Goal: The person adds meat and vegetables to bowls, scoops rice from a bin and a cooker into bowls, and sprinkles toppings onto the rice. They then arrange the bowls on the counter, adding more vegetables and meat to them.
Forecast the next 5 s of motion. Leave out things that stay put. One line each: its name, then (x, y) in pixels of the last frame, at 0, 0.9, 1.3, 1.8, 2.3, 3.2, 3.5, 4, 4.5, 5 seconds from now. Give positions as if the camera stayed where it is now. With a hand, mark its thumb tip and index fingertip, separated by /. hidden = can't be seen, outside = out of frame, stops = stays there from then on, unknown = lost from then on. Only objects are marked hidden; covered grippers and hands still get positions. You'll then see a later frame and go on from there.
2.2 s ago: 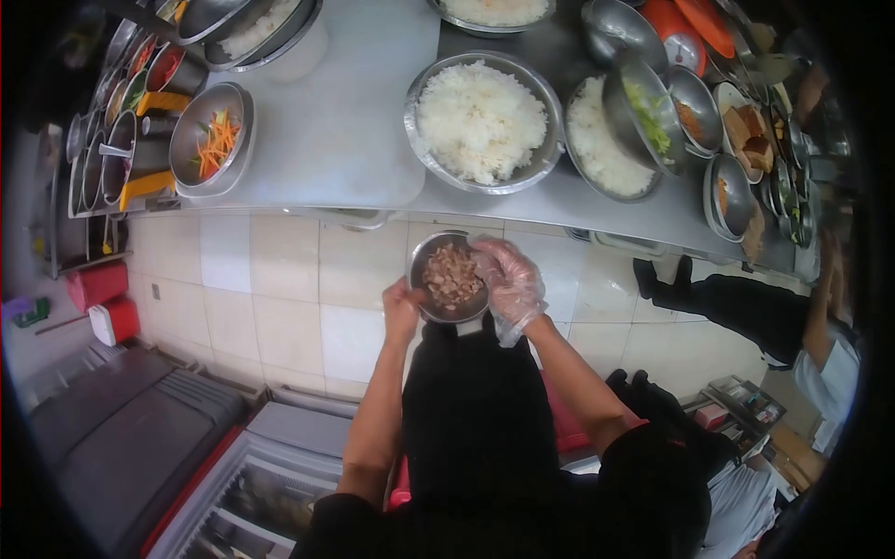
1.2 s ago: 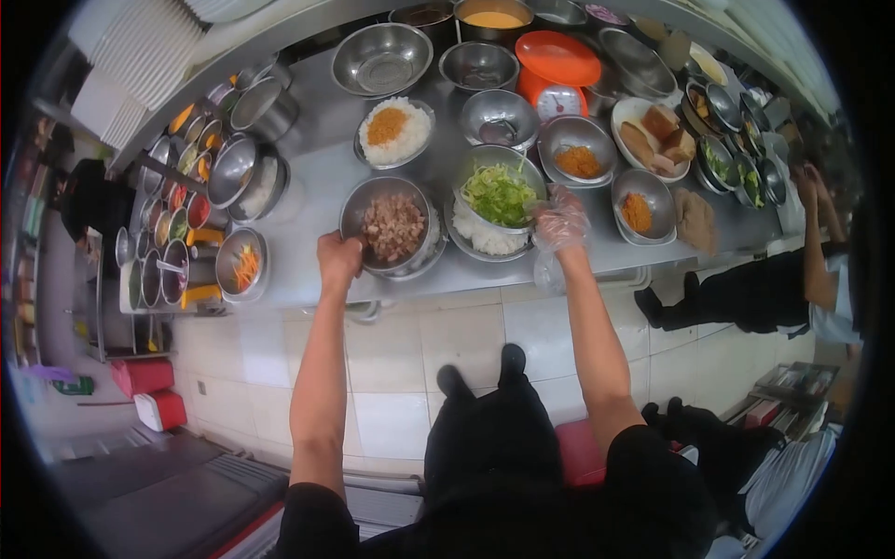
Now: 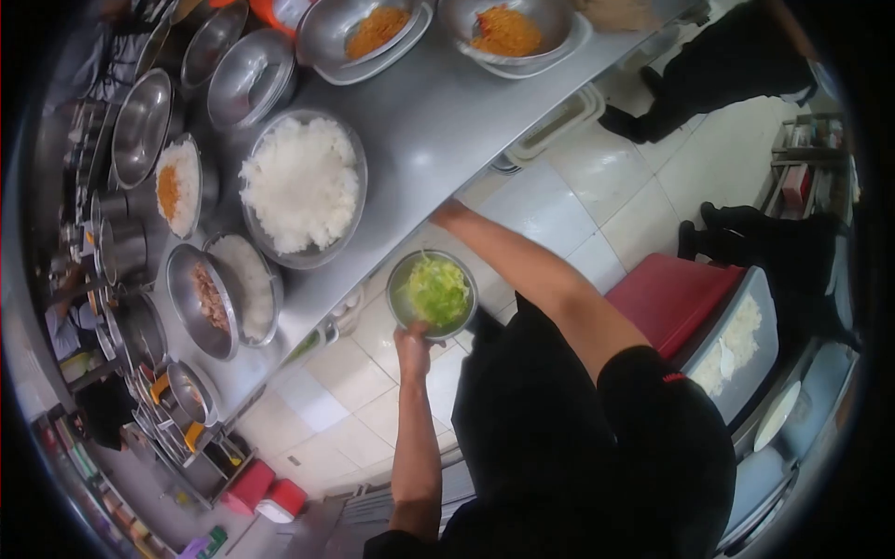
steel bowl of shredded lettuce: (432, 293) (416, 275) (416, 270) (429, 265) (447, 255) (441, 259) (447, 260) (470, 229) (484, 222) (497, 254)
left hand: (425, 324)/(428, 313) (406, 303)/(410, 292) (406, 298)/(409, 288) (416, 284)/(419, 276) (431, 277)/(438, 270) (420, 280)/(424, 273) (427, 282)/(432, 272) (446, 247)/(448, 240) (459, 239)/(463, 233) (464, 288)/(472, 279)
right hand: (404, 171)/(394, 173) (399, 186)/(388, 176) (418, 187)/(414, 170) (443, 269)/(428, 246) (455, 247)/(450, 210) (444, 154)/(436, 149) (484, 131)/(486, 113) (494, 118)/(493, 106) (509, 171)/(506, 161) (573, 206)/(542, 220)

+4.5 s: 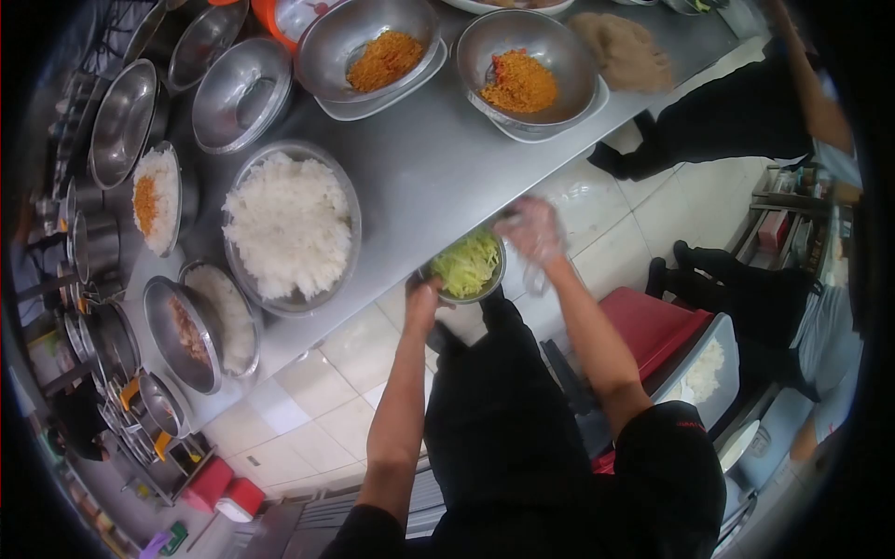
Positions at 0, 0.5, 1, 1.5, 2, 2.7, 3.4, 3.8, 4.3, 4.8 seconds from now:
steel bowl of shredded lettuce: (464, 263) (478, 307) (301, 314) (243, 241) (248, 218) stops
left hand: (439, 280)/(442, 271) (444, 341)/(452, 330) (276, 389)/(287, 361) (225, 300)/(254, 307) (257, 414)/(264, 395) (331, 367)/(298, 351) (540, 433)/(551, 422) (644, 426)/(642, 416) (711, 428)/(691, 427) (725, 435)/(708, 431)
right hand: (497, 222)/(495, 209) (559, 275)/(526, 280) (255, 391)/(219, 348) (215, 237)/(197, 179) (302, 230)/(313, 180) (572, 472)/(557, 449) (595, 469)/(610, 441) (668, 449)/(657, 417) (703, 484)/(705, 462) (685, 440)/(696, 433)

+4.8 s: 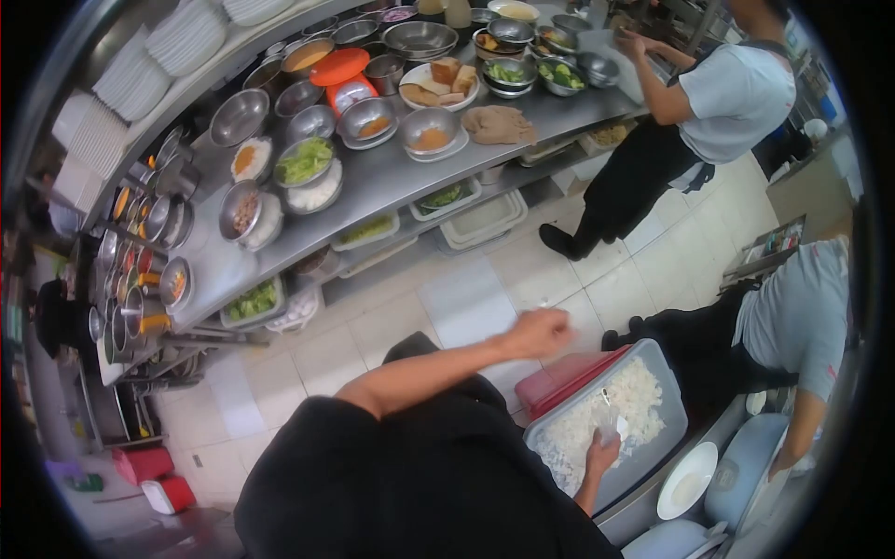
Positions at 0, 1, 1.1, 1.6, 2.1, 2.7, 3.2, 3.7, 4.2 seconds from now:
empty steel bowl: (298, 98) (298, 98) (298, 99) (269, 91) (401, 62) (597, 175) (599, 147) (597, 139) (593, 93)
left hand: (573, 332)/(555, 333) (286, 107)/(286, 118) (285, 103)/(286, 113) (244, 99)/(237, 97) (369, 82)/(369, 83) (577, 187)/(579, 188) (581, 150)/(580, 157) (586, 119)/(582, 127) (573, 94)/(569, 97)
right hand: (596, 431)/(611, 428) (579, 335)/(594, 340) (578, 335)/(591, 342) (583, 293)/(589, 304) (556, 307)/(552, 315) (623, 241)/(623, 242) (620, 195)/(617, 196) (618, 172)/(616, 172) (629, 124)/(627, 127)

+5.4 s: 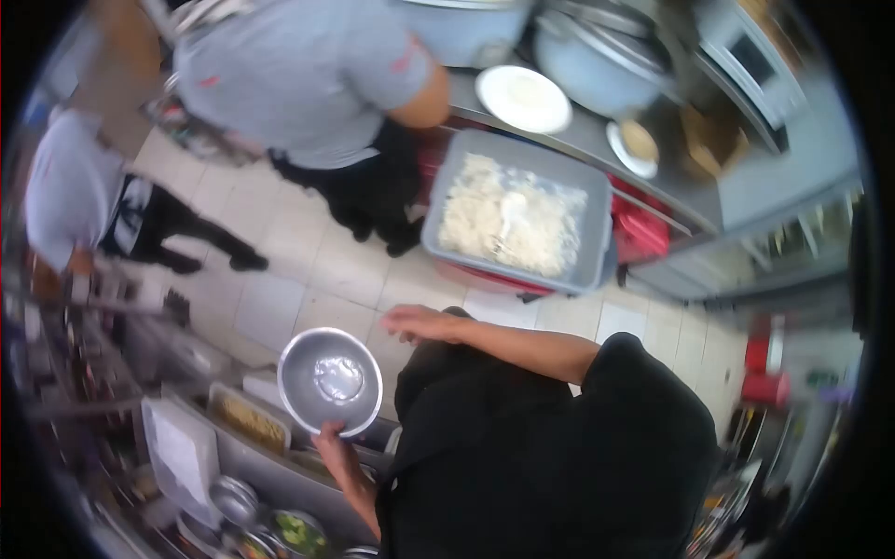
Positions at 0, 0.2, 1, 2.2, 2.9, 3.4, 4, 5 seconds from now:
empty steel bowl: (330, 382) (366, 361) (532, 277) (543, 280) (569, 246) (551, 235) (563, 243) (654, 198)
large steel rice cooker lid: (613, 28) (613, 28) (613, 28) (607, 20) (600, 13) (705, 149) (697, 212) (697, 187)
left hand: (336, 425)/(337, 416) (353, 409)/(357, 398) (538, 315)/(532, 309) (564, 311)/(544, 309) (587, 282)/(588, 284) (569, 271)/(554, 265) (564, 275)/(548, 273) (648, 204)/(629, 188)
right hand: (385, 321)/(385, 327) (446, 317)/(431, 323) (647, 200)/(641, 196) outside outside (740, 124)/(743, 131) (712, 190)/(711, 195) (673, 215)/(666, 217)

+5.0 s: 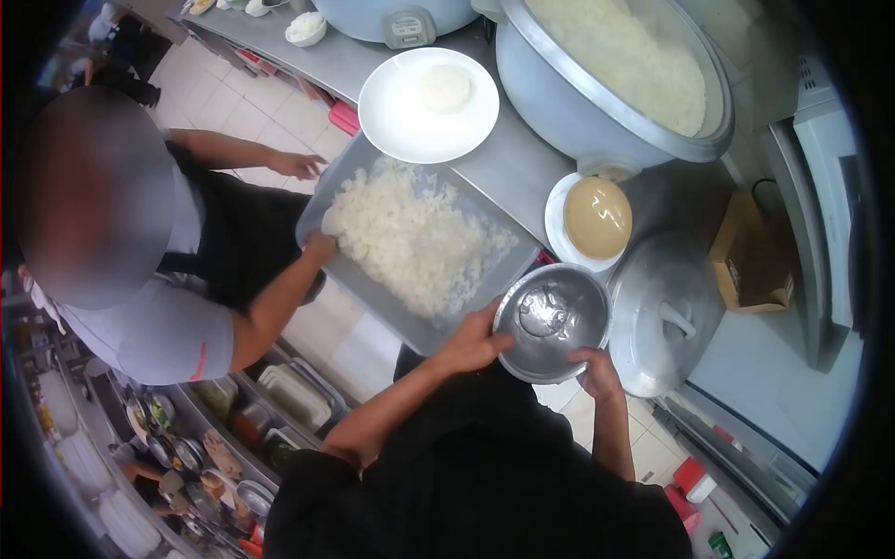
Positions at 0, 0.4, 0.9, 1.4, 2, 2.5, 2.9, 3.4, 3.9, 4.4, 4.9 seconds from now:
empty steel bowl: (551, 323) (551, 304) (498, 322) (502, 317) (598, 258) (577, 259) (575, 262) (564, 272) (598, 266) (595, 268) (577, 268)
left hand: (513, 335)/(516, 298) (465, 317)/(472, 304) (442, 328)/(447, 316) (457, 314)/(455, 305) (476, 327)/(465, 315) (456, 309)/(446, 299) (454, 315)/(447, 305) (455, 323)/(448, 311) (454, 339)/(448, 334) (476, 275)/(476, 280) (478, 307)/(475, 324)
right hand: (571, 352)/(566, 346) (571, 339)/(568, 329) (532, 350)/(529, 343) (537, 346)/(536, 332) (617, 303)/(615, 290) (604, 296)/(602, 284) (597, 307)/(593, 291) (593, 311)/(589, 304) (617, 314)/(616, 295) (616, 311)/(613, 295) (603, 307)/(601, 293)

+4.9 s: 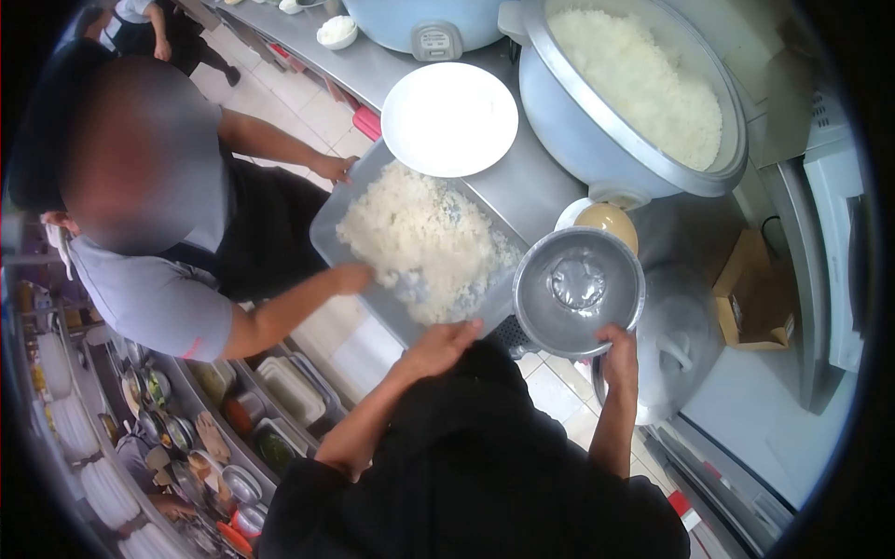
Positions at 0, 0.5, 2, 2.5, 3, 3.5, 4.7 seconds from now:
empty steel bowl: (579, 292) (552, 302) (391, 360) (381, 322) (465, 285) (507, 302) (506, 302)
white plastic rice paddle: (412, 266) (412, 266) (412, 266) (412, 266) (412, 266) (420, 271) (416, 246)
left hand: (479, 321)/(475, 337) (467, 314)/(470, 328) (366, 379)/(369, 375) (369, 350)/(374, 346) (408, 308)/(424, 305) (401, 281)/(401, 273) (415, 250)/(412, 257)
right hand: (600, 332)/(600, 319) (576, 339)/(573, 331) (440, 234)/(453, 233) (474, 260)/(484, 246) (487, 306)/(490, 300) (523, 324)/(520, 325) (523, 325)/(524, 320)

